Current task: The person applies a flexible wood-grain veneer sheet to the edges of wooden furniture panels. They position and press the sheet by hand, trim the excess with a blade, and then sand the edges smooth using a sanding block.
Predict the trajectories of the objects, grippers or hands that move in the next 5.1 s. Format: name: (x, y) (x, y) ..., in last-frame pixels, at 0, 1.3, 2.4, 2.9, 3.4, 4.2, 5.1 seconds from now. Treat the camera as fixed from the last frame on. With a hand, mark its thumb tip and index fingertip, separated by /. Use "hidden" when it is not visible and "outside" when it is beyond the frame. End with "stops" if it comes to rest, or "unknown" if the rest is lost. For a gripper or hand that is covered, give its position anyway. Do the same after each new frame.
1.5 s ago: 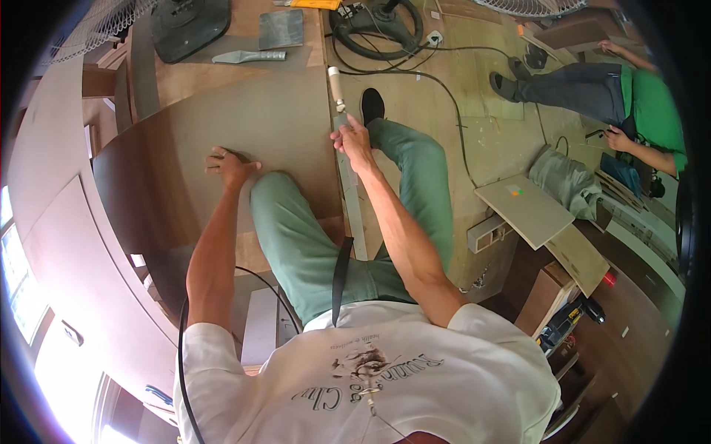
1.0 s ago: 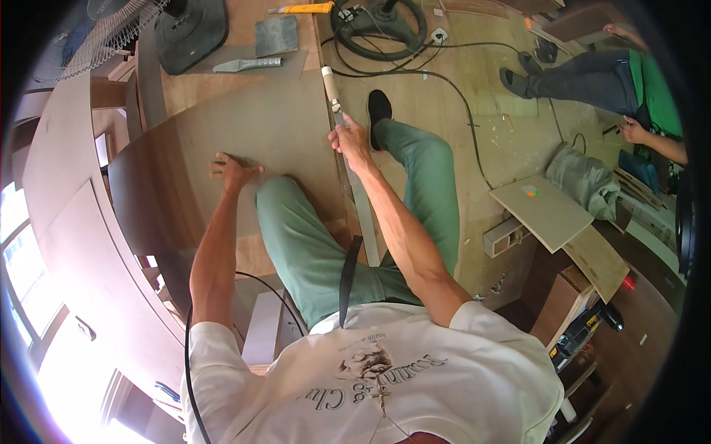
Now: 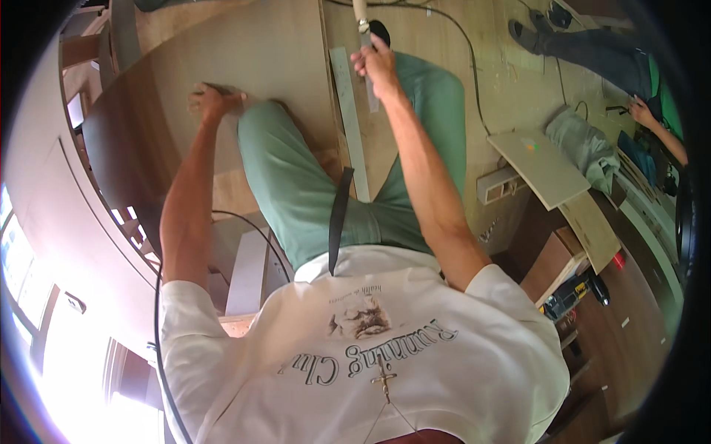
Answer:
metal file with wooden handle: (366, 42) (358, 48) (349, 36) (351, 39) (352, 42) (353, 45) (342, 52)
left hand: (242, 95)/(192, 86) (311, 55)/(299, 47) (217, 92)/(175, 74) (217, 90)/(174, 73) (294, 32)/outside (293, 35)/outside (293, 36)/outside
right hand: (360, 48)/(361, 35) outside (318, 7)/(319, 16) (319, 5)/(323, 16) (319, 5)/(324, 14) (319, 18)/(324, 25) (317, 19)/(319, 28)

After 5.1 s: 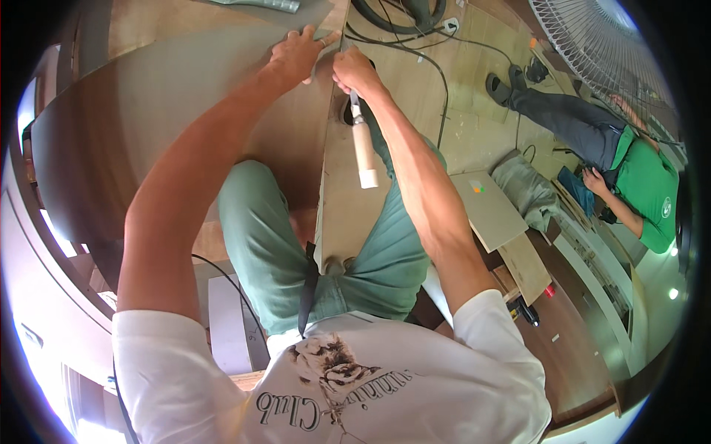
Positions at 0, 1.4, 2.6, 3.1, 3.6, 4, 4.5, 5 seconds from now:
metal file with wooden handle: (355, 111) (350, 125) (347, 142) (367, 155) (347, 142) (364, 136) (357, 136) (348, 142)
left hand: (310, 76)/(350, 30) (308, 75)/(352, 29) (304, 74)/(346, 30) (305, 73)/(352, 49) (309, 69)/(348, 36) stops
right hand: (340, 62)/(339, 74) (334, 71)/(345, 75) (328, 92)/(339, 90) (371, 99)/(368, 103) (339, 99)/(347, 81) (346, 88)/(354, 63) (345, 87)/(353, 61) (339, 88)/(356, 64)

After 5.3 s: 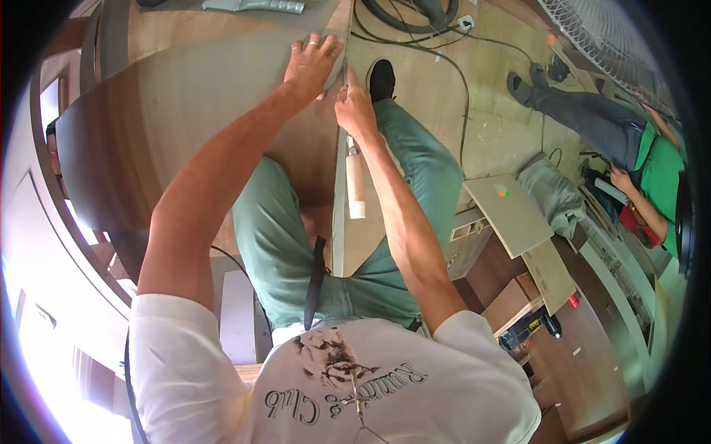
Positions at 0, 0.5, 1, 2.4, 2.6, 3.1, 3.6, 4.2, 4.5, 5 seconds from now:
metal file with wooden handle: (351, 141) (353, 141) (347, 149) (347, 138) (349, 152) (346, 165) (343, 166) (345, 174) (345, 180) (354, 172)
left hand: (315, 91)/(341, 40) (313, 93)/(340, 43) (313, 92)/(341, 42) (317, 91)/(339, 44) (314, 101)/(335, 52) (317, 107)/(336, 52) (319, 105)/(338, 50) (318, 108)/(337, 53) (315, 108)/(334, 54) (317, 117)/(333, 66)
right hand: (343, 90)/(352, 66) (343, 95)/(352, 71) (341, 100)/(351, 79) (340, 92)/(337, 91) (344, 101)/(341, 98) (339, 110)/(349, 90) (339, 115)/(352, 92) (337, 125)/(347, 102) (336, 131)/(346, 110) (344, 121)/(350, 104)

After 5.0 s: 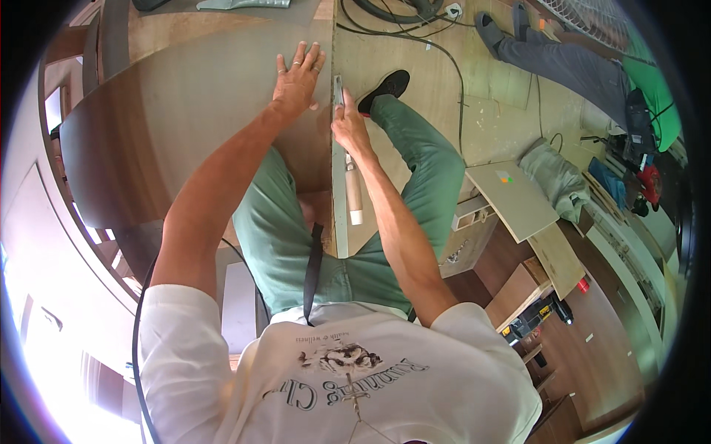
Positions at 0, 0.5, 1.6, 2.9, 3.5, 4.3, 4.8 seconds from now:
metal file with wooden handle: (348, 155) (339, 164) (335, 167) (334, 171) (335, 179) (333, 166) (343, 178)
right hand: (335, 106)/(340, 90) (329, 116)/(340, 91) (325, 122)/(338, 97) (328, 122)/(338, 99) (327, 135)/(339, 111) (326, 127)/(325, 120) (331, 130)/(328, 126)

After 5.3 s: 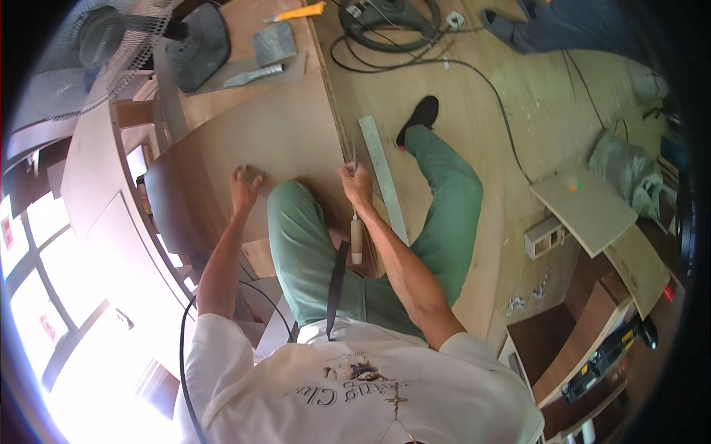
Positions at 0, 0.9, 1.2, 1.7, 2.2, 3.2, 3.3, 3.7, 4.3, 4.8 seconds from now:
metal file with wooden handle: (355, 205) (277, 88) (216, 82) stops
gray sanding block: (274, 44) (274, 44) (274, 44) (280, 51) (383, 97) (376, 200) (363, 132) (369, 170) (357, 78) (363, 112)
wood-grain veneer sheet: (239, 166) (231, 165) (228, 163) (237, 158) (253, 156) (259, 142) (258, 143) (256, 144) (262, 136) (252, 138)
left hand: (262, 179)/(246, 165) (248, 130)/(236, 121) (251, 137)/(239, 127) (244, 128)/(233, 119) (364, 87)/(380, 85) (305, 134)/(309, 114) (307, 133)/(313, 112) (305, 136)/(311, 115) (309, 134)/(316, 114) (311, 133)/(316, 112)
right hand: (342, 168)/(347, 168) (249, 102)/(248, 98) (211, 101)/(203, 103) (275, 48)/(279, 31) (371, 112)/(385, 79) (361, 186)/(376, 160) (352, 137)/(369, 115) (356, 160)/(370, 135) (345, 86)/(358, 68) (347, 100)/(365, 86)

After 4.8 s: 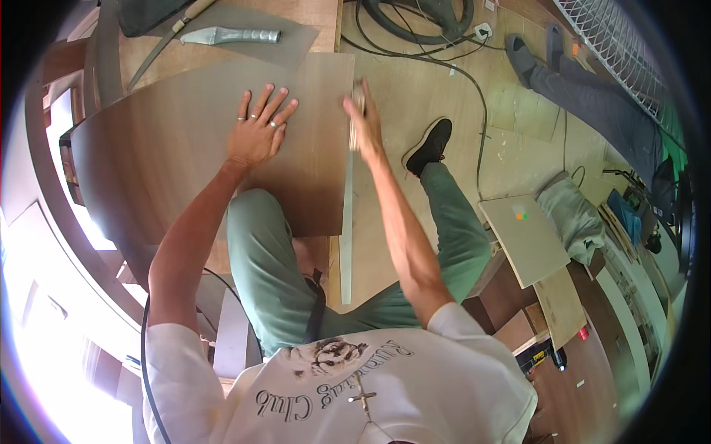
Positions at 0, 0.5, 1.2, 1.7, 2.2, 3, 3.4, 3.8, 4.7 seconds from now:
gray sanding block: (357, 115) (366, 72) (362, 80) (350, 132) (347, 123) (356, 91) (351, 136) (347, 146) (345, 219)
wood-grain veneer sheet: (211, 147) (236, 135) (230, 141) (217, 143) (209, 148) (214, 146) (209, 143) (204, 149) (222, 155)
left hand: (281, 124)/(296, 100) (316, 99)/(333, 73) stops
right hand: (345, 100)/(365, 79) (347, 77)/(368, 53) (342, 82)/(362, 60) (336, 107)/(359, 83) (339, 110)/(359, 86) (338, 95)/(361, 71) (339, 128)/(359, 101) (339, 127)/(360, 99) (334, 204)/(354, 175)

